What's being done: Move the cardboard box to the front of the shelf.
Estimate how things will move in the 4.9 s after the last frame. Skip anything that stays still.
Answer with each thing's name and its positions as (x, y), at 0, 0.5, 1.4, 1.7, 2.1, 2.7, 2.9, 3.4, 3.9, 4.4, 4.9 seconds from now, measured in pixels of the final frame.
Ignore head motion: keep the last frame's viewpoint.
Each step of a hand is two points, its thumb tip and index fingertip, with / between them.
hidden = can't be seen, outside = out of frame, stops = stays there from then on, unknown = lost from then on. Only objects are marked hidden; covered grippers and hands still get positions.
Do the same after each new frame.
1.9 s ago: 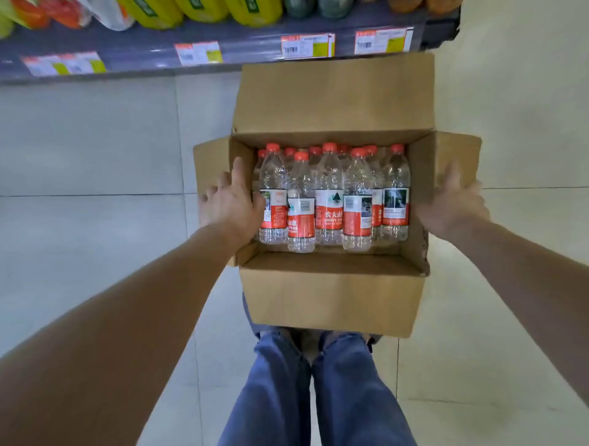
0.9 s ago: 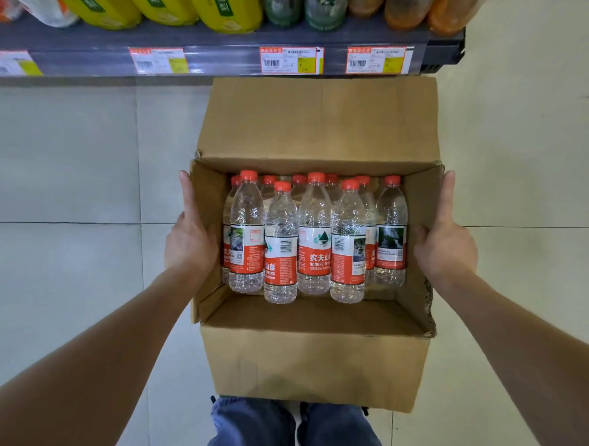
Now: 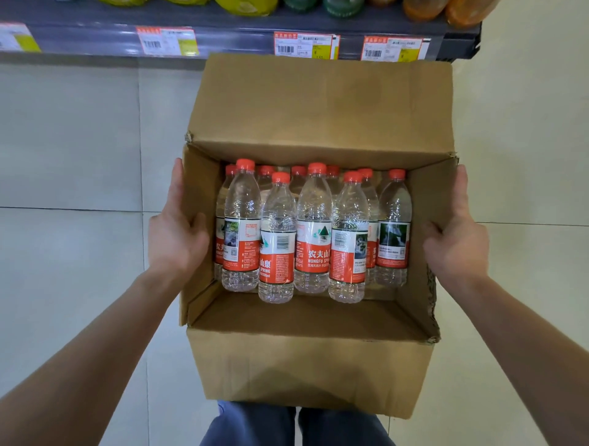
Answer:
open cardboard box: (315, 239) (209, 292) hidden hidden hidden outside outside outside outside outside outside
red-capped water bottle: (314, 230) (217, 263) hidden hidden hidden outside outside outside outside outside outside
red-capped water bottle: (349, 238) (282, 275) hidden hidden hidden outside outside outside outside outside outside
red-capped water bottle: (242, 227) (69, 266) hidden hidden hidden outside outside outside outside outside outside
red-capped water bottle: (278, 239) (153, 280) hidden hidden hidden outside outside outside outside outside outside
left hand: (197, 215)/(172, 157) (19, 242)/outside unknown
right hand: (434, 225)/(471, 166) (435, 249)/(509, 135) unknown

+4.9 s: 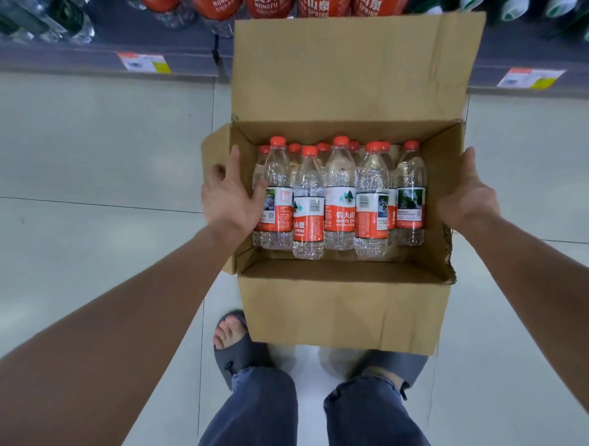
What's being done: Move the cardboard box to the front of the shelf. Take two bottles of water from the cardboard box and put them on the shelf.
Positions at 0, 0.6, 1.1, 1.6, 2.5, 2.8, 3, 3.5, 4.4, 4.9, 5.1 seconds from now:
red-capped water bottle: (340, 195) (340, 196) (340, 197) (345, 219) hidden hidden hidden hidden hidden hidden hidden
red-capped water bottle: (372, 201) (372, 201) (372, 203) (386, 213) hidden hidden hidden hidden hidden hidden hidden
left hand: (263, 177)/(232, 145) (364, 167)/(331, 150) (367, 176)/(329, 164) (369, 228)/(341, 196) unknown
right hand: (447, 197)/(476, 146) (363, 176)/(370, 180) (354, 195)/(375, 170) (372, 214)/(382, 185) unknown

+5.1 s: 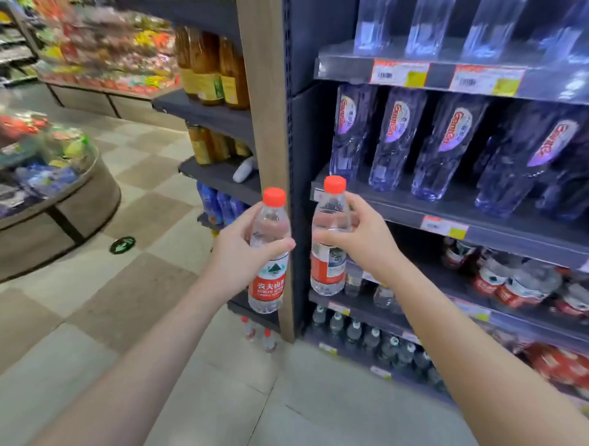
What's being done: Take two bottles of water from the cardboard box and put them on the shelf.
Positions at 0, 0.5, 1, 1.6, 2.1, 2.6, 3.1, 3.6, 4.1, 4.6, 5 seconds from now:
red-capped water bottle: (270, 252) (293, 238) (300, 255) (307, 297) (300, 292) (296, 286) (300, 283) (300, 283) (306, 277) (323, 254) (331, 242)
red-capped water bottle: (330, 237) (332, 232) (334, 250) (339, 258) (336, 236) (339, 223) (341, 213) (344, 204) (338, 213) hidden hidden
left hand: (290, 244)/(280, 209) (306, 239)/(302, 212) (311, 246)/(308, 232) (318, 282)/(317, 272) (310, 277)/(309, 266) (307, 278)/(305, 258) (307, 291)/(310, 266) (308, 284)/(308, 261) (315, 272)/(317, 254) (336, 239)/(336, 227) (328, 242)/(328, 233)
right hand: (314, 237)/(323, 199) (321, 234)/(330, 209) (325, 248)/(331, 228) (331, 251)/(336, 239) (327, 232)/(336, 214) (329, 227)/(346, 200) (331, 221)/(348, 193) (335, 212)/(355, 188) (338, 225)/(347, 214) (322, 260)/(336, 231) (327, 247)/(346, 217)

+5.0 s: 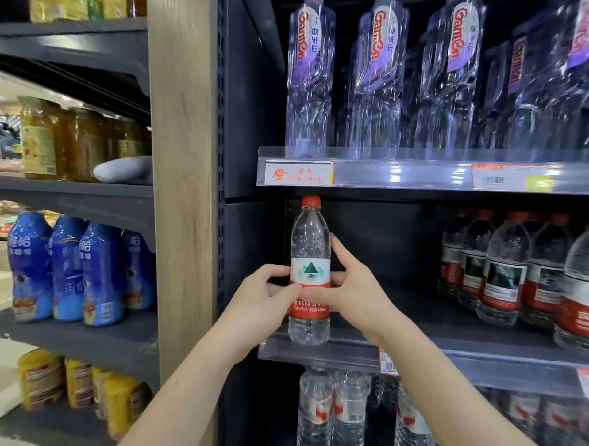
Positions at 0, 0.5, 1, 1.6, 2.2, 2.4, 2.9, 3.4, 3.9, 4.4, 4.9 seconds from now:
red-capped water bottle: (310, 271) (304, 263) (302, 260) (303, 256) (304, 254) (310, 251) (310, 251) (310, 251) hidden hidden hidden
left hand: (302, 281)/(297, 267) (311, 297)/(303, 255) (304, 288)/(290, 253) (304, 284)/(294, 251) (304, 279)/(293, 241) (322, 284)/(312, 256) (359, 294)/(348, 272) outside unknown
right hand: (301, 294)/(326, 230) (290, 289)/(317, 235) (302, 282)/(322, 237) (305, 277)/(321, 235) (307, 276)/(324, 240) (345, 288)/(340, 263) (403, 286)/(389, 262) outside unknown

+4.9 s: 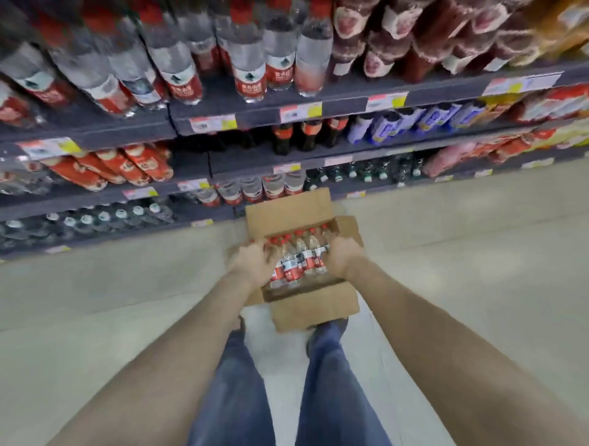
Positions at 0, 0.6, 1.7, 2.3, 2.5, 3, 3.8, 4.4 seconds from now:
red-capped water bottle: (276, 264) (276, 264) (275, 263) (269, 254) (251, 237) (50, 234) hidden hidden
red-capped water bottle: (291, 262) (291, 262) (290, 265) (288, 251) (278, 234) (158, 217) hidden hidden
left hand: (276, 251)/(265, 248) (279, 271)/(273, 269) (285, 260)/(268, 258) (279, 260)/(268, 249) (264, 243)/(249, 230) (102, 246)/(54, 203) unknown
right hand: (326, 255)/(329, 243) (301, 266)/(306, 258) (281, 262)/(289, 257) (283, 256)/(286, 243) (274, 242)/(275, 224) (151, 237)/(129, 177) unknown

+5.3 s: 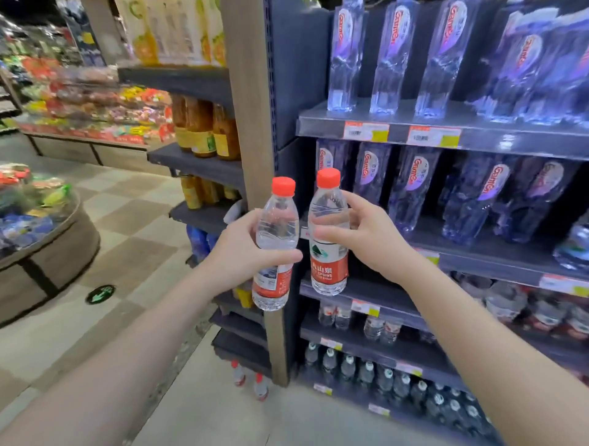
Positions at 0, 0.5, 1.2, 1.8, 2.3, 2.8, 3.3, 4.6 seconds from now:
red-capped water bottle: (276, 245) (282, 275) (293, 301) (295, 300) (296, 302) (296, 306) (297, 308) (314, 280)
red-capped water bottle: (329, 233) (318, 276) (318, 286) (321, 260) (322, 258) (323, 255) (324, 251) hidden
left hand: (300, 254)/(290, 214) (294, 282)/(292, 260) (304, 305)/(302, 285) (303, 300)/(302, 286) (303, 305)/(294, 284) (304, 309)/(295, 288) (305, 312)/(296, 290) (320, 277)/(316, 261)
right hand: (315, 231)/(318, 195) (312, 275)/(314, 254) (313, 278)/(314, 267) (316, 255)/(321, 245) (313, 266)/(324, 250) (314, 260)/(325, 246) (316, 259)/(327, 245) (309, 290)/(317, 262)

